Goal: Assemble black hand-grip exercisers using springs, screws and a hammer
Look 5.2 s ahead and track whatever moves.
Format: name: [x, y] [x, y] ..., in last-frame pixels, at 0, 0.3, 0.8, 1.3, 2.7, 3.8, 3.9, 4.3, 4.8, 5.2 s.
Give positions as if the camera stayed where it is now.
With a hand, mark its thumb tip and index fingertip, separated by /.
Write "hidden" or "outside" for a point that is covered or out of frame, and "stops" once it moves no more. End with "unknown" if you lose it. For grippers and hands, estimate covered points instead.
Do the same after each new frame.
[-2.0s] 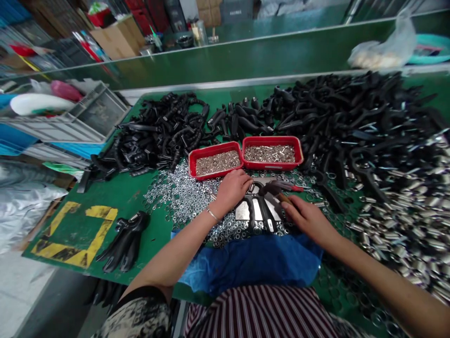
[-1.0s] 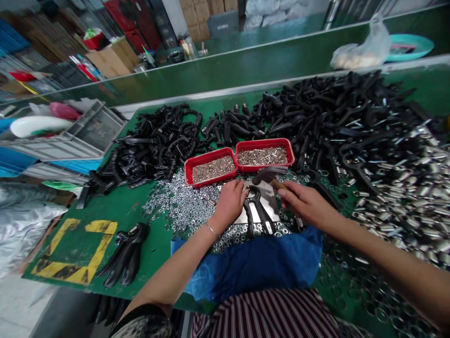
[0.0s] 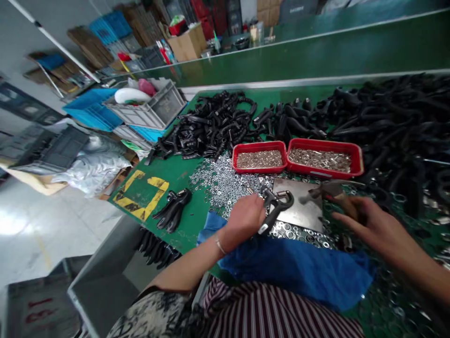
wooden-handled claw hammer: [345, 203] [345, 239] [335, 256] [348, 260] stops
assembled black hand-grip exerciser: [272, 209] [161, 201] [180, 202] [180, 202] [180, 202] [180, 202] [180, 202] [180, 202] [180, 202] hidden
black grip handle with threaded post: hidden hidden hidden hidden [276, 203] [285, 197] [287, 197] [291, 201] [283, 205] [300, 192]
silver metal adjusting sleeve: hidden hidden hidden hidden [296, 212] [311, 202] [306, 198] [307, 201] [285, 177] [289, 181]
left hand: [261, 207]/[259, 207] [165, 200]/[167, 198] [194, 160]/[193, 160] unknown
right hand: [338, 216]/[340, 207] [351, 258]/[340, 233] [348, 250]/[333, 232] [444, 223]/[435, 224] [303, 211]/[304, 209] [314, 199]/[316, 197] [311, 197]/[314, 195] [309, 200]/[309, 197] [337, 216]/[335, 217] [348, 221]/[349, 223]

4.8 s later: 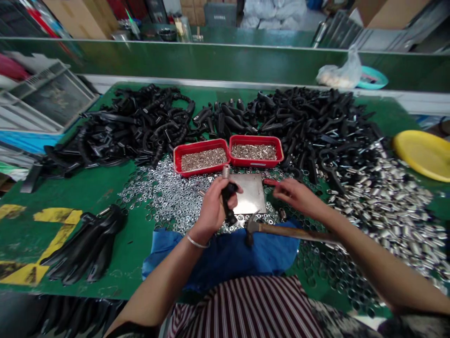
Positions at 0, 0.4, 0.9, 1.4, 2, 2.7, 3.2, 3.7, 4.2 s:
black grip handle with threaded post: [229, 199] [237, 185] [239, 187] [244, 190] stops
silver metal adjusting sleeve: [226, 172] [230, 175] [235, 178] [238, 173] [234, 167] [233, 169] [233, 170] [236, 168] [240, 182]
left hand: [232, 180]/[235, 184] [244, 161]/[242, 168] [247, 178]/[245, 180] [248, 175]/[250, 179] [246, 168]/[246, 173] [242, 169]/[243, 175] [243, 170]/[246, 175] [246, 171]/[247, 175] [247, 180]/[248, 181]
right hand: [272, 196]/[272, 197] [281, 197]/[281, 199] [256, 185]/[251, 187] [261, 195]/[255, 202] [295, 159]/[296, 157] [294, 162]/[295, 158] [256, 187]/[256, 183] [253, 181]/[253, 182] [251, 190]/[253, 202]

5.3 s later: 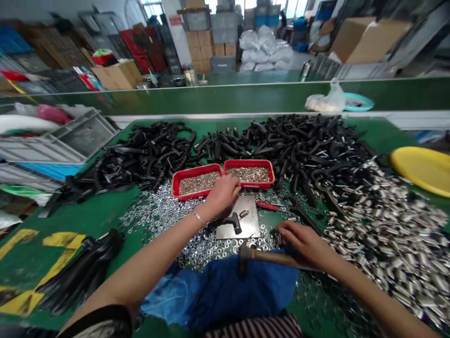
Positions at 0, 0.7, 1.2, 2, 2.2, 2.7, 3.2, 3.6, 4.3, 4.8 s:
wooden-handled claw hammer: [277, 258] [277, 258] [263, 255] [261, 218] [267, 209] [261, 205] [264, 204] [268, 211] [264, 206] [265, 205]
black grip handle with threaded post: [233, 222] [233, 222] [233, 220] [235, 224] [234, 220] [244, 222] [243, 223] [251, 241] [253, 246] [249, 240]
hooked black grip handle: hidden hidden hidden hidden hidden hidden [218, 151] [233, 205] [235, 237] [239, 216]
silver metal adjusting sleeve: [244, 214] [244, 214] [243, 213] [243, 216] [243, 217] [261, 217] [261, 216] [254, 226] [250, 211] [253, 210]
left hand: [244, 189]/[242, 191] [239, 171]/[240, 170] [233, 208]/[231, 213] [240, 234]/[233, 202] [241, 233]/[233, 201] [210, 175]/[212, 170] [222, 148]/[221, 146] [226, 203]/[231, 199] [240, 216]/[243, 231] [243, 217]/[241, 218]
right hand: [279, 228]/[276, 234] [272, 207]/[274, 206] [266, 261]/[270, 259] [257, 219]/[261, 226] [265, 208]/[267, 207] [257, 219]/[256, 215] [255, 218]/[250, 215] [258, 219]/[254, 229] [248, 216]/[254, 222] [248, 214]/[255, 223]

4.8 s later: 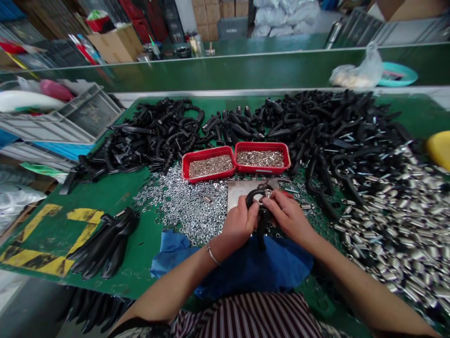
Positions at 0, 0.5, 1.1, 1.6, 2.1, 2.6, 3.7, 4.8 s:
wooden-handled claw hammer: [278, 192] [294, 218] [294, 218] [294, 218] [294, 218] [294, 218] [290, 197] [334, 248]
black grip handle with threaded post: [262, 225] [265, 234] [247, 212] stops
hooked black grip handle: [251, 202] [251, 217] [236, 205] [235, 206] [235, 206] [242, 204] [248, 202] [258, 208]
left hand: [257, 203]/[253, 204] [266, 213]/[264, 198] [251, 196]/[244, 194] [252, 156]/[250, 159] [249, 151]/[247, 149] [250, 194]/[247, 197] [254, 198]/[250, 198] [246, 199]/[244, 190]
right hand: [263, 200]/[270, 210] [262, 201]/[259, 208] [265, 162]/[264, 164] [260, 157]/[260, 159] [266, 153]/[263, 147] [259, 184]/[260, 187] [288, 204]/[288, 199] [311, 213]/[312, 210]

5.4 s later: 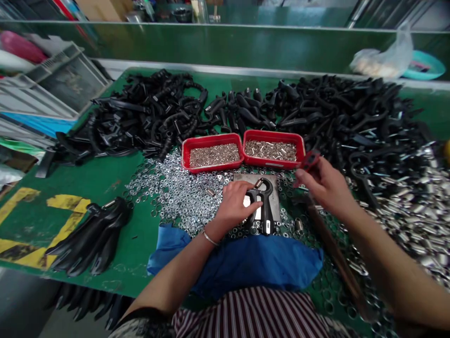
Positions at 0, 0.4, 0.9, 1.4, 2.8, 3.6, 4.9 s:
red utility knife: [308, 165] [280, 172] [279, 176] [281, 172] [314, 170] hidden [304, 186]
left hand: [260, 203]/[255, 189] [260, 203]/[254, 188] [260, 204]/[254, 187] [261, 204]/[255, 188] [241, 174]/[242, 166] [208, 152]/[209, 153] [261, 193]/[256, 191]
right hand: [295, 172]/[296, 167] [274, 174]/[275, 170] [267, 181]/[274, 173] [273, 170]/[276, 171] [313, 176]/[322, 176] [220, 147]/[220, 147] [268, 190]/[269, 193]

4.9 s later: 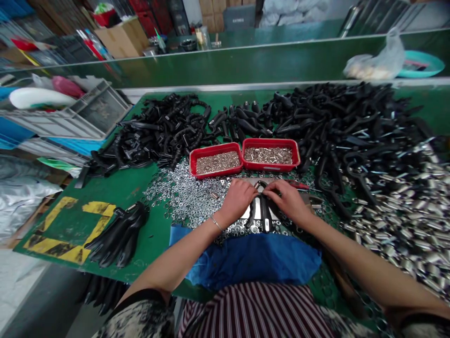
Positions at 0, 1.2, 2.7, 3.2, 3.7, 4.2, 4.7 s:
wooden-handled claw hammer: [330, 259] [322, 244] [326, 219] [300, 219] [286, 203] [289, 208] [296, 210]
left hand: [259, 194]/[254, 193] [253, 197]/[253, 196] [249, 203]/[253, 197] [250, 202]/[253, 199] [218, 161]/[218, 163] [219, 157]/[221, 158] [254, 180]/[255, 181]
right hand: [265, 191]/[266, 193] [299, 206]/[294, 201] [330, 237]/[328, 243] [307, 233]/[299, 226] [293, 215]/[290, 210] [294, 222]/[295, 232] [299, 223]/[297, 233]

